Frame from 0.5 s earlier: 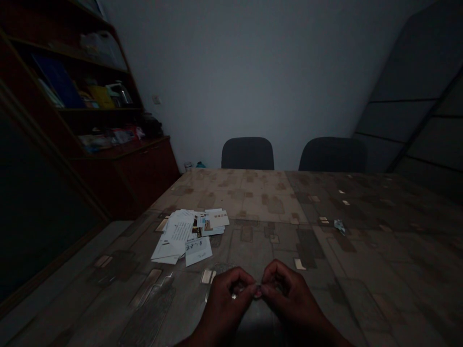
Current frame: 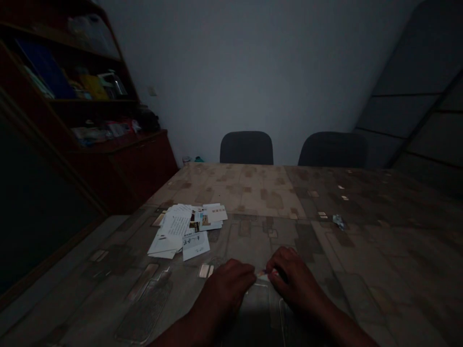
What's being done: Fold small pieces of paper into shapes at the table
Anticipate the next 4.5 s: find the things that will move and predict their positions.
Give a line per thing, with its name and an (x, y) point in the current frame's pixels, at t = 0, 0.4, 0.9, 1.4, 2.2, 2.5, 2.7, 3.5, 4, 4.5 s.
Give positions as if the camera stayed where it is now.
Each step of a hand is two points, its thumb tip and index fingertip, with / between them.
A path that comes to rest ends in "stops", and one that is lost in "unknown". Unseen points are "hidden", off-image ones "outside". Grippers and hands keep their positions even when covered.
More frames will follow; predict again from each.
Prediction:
small folded printed paper: (261, 276) (265, 276) (267, 275) (267, 274) (269, 274) (269, 274) (270, 273) (267, 286) stops
left hand: (249, 284)/(260, 283) (256, 294)/(265, 284) (261, 290)/(266, 287) (263, 290)/(270, 281) (254, 292)/(269, 284) (255, 289)/(270, 279) (255, 291)/(271, 280) (256, 288)/(261, 283) (265, 304)/(272, 299) (267, 308)/(272, 301)
right hand: (274, 273)/(268, 275) (274, 274)/(267, 276) (276, 269)/(275, 273) (276, 270)/(273, 271) (277, 264)/(275, 270) (278, 267)/(274, 269) (279, 266)/(275, 268) (268, 276)/(269, 279) (271, 282)/(270, 284) (262, 270)/(265, 272)

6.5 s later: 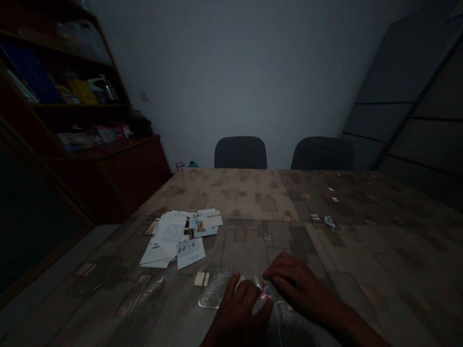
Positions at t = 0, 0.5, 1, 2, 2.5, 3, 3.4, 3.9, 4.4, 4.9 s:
left hand: (263, 305)/(272, 301) (252, 297)/(266, 302) (254, 298)/(265, 288) (245, 298)/(262, 295) (256, 298)/(263, 290) (255, 288)/(263, 291) (264, 286)/(268, 294) (257, 286)/(260, 292) (252, 283)/(254, 289) (252, 284)/(251, 289)
right hand: (271, 276)/(262, 280) (276, 299)/(267, 297) (280, 302)/(271, 301) (278, 305)/(266, 303) (272, 303)/(267, 296) (271, 291)/(270, 298) (276, 281)/(274, 298) (268, 284)/(274, 296) (268, 286)/(278, 298) (268, 288)/(280, 299)

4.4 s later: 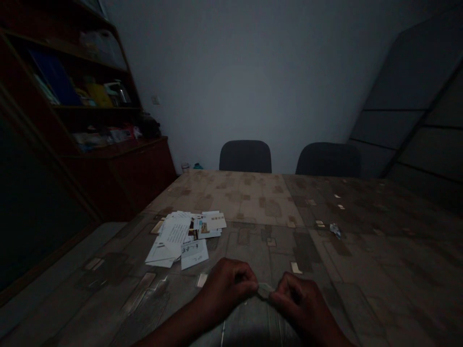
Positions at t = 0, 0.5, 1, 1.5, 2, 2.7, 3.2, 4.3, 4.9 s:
small folded printed paper: (265, 290) (265, 291) (266, 276) (264, 280) (265, 283) (261, 282) (266, 280) (264, 285) (263, 290)
left hand: (255, 288)/(256, 294) (255, 288)/(254, 294) (263, 282)/(262, 263) (263, 276)/(261, 274) (266, 284)/(262, 278) (263, 288)/(260, 276) (265, 287)/(261, 286) (258, 284)/(259, 292) (259, 286)/(258, 290)
right hand: (271, 292)/(281, 305) (271, 294)/(283, 306) (277, 274)/(282, 295) (271, 280)/(270, 285) (267, 290)/(266, 286) (272, 287)/(269, 294) (275, 286)/(269, 290) (272, 285)/(272, 291) (269, 288)/(270, 293)

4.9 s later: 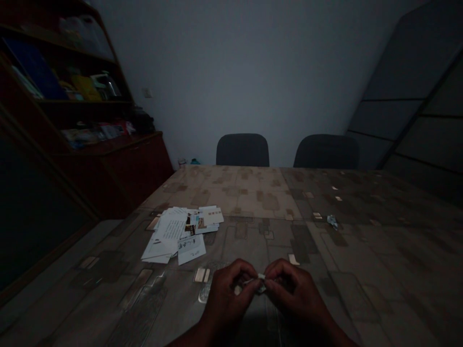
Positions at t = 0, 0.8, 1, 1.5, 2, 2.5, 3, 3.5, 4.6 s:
small folded printed paper: (260, 282) (260, 287) (260, 286) (258, 285) (262, 287) (259, 286) (260, 287) (257, 289) (260, 269)
left hand: (256, 279)/(255, 282) (253, 286)/(253, 289) (253, 286)/(252, 286) (250, 309)/(261, 300) (245, 305)/(264, 298) (249, 305)/(263, 294) (247, 309)/(258, 301) (247, 309)/(258, 301) (249, 276)/(247, 275)
right hand: (266, 281)/(268, 285) (267, 280)/(266, 285) (266, 281)/(266, 284) (266, 280)/(266, 282) (275, 276)/(271, 274) (268, 282)/(267, 273) (275, 276)/(270, 272) (264, 285)/(263, 281) (270, 267)/(272, 274)

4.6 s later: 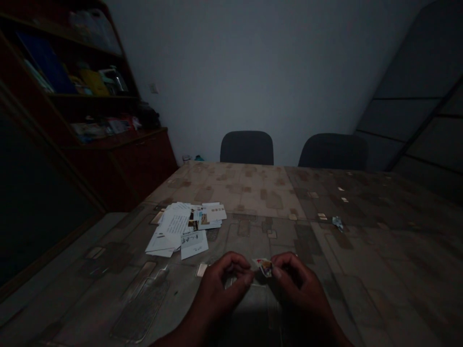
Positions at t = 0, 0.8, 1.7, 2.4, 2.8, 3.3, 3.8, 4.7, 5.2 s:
small folded printed paper: (263, 268) (260, 276) (259, 278) (258, 285) (258, 287) (255, 281) (253, 278) (256, 277) (260, 277)
left hand: (251, 274)/(249, 273) (259, 267)/(253, 276) (259, 273)/(254, 277) (259, 278)/(255, 281) (257, 272)/(252, 283) (257, 266)/(249, 277) (253, 264)/(246, 277) (253, 276)/(256, 272) (257, 279)/(257, 284)
right hand: (272, 266)/(274, 273) (270, 272)/(268, 271) (262, 280)/(264, 285) (260, 281)/(265, 294) (256, 281)/(266, 296) (256, 279)/(264, 293) (255, 284)/(261, 291) (267, 279)/(261, 280) (268, 278)/(262, 280)

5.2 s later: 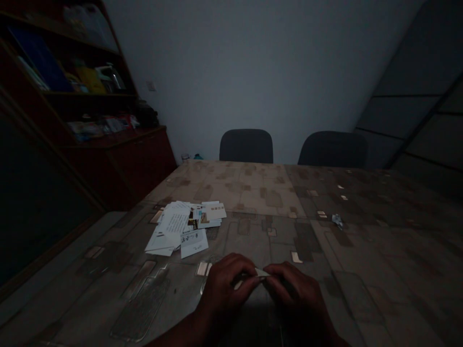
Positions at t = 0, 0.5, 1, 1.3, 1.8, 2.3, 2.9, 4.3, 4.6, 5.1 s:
small folded printed paper: (260, 275) (259, 280) (260, 284) (259, 287) (260, 286) (262, 283) (256, 278) (257, 278) (264, 277) (261, 273)
left hand: (258, 277)/(258, 282) (255, 277)/(253, 284) (255, 280)/(252, 282) (256, 283)/(255, 286) (259, 280)/(256, 279) (260, 278)/(259, 273) (257, 266)/(254, 265) (266, 275)/(258, 272) (260, 272)/(258, 272) (262, 274)/(259, 270)
right hand: (268, 276)/(262, 278) (268, 277)/(264, 282) (265, 281)/(263, 285) (266, 279)/(267, 293) (267, 277)/(270, 292) (270, 275)/(274, 290) (269, 276)/(264, 279) (265, 284)/(264, 295) (271, 275)/(269, 281) (267, 279)/(265, 280)

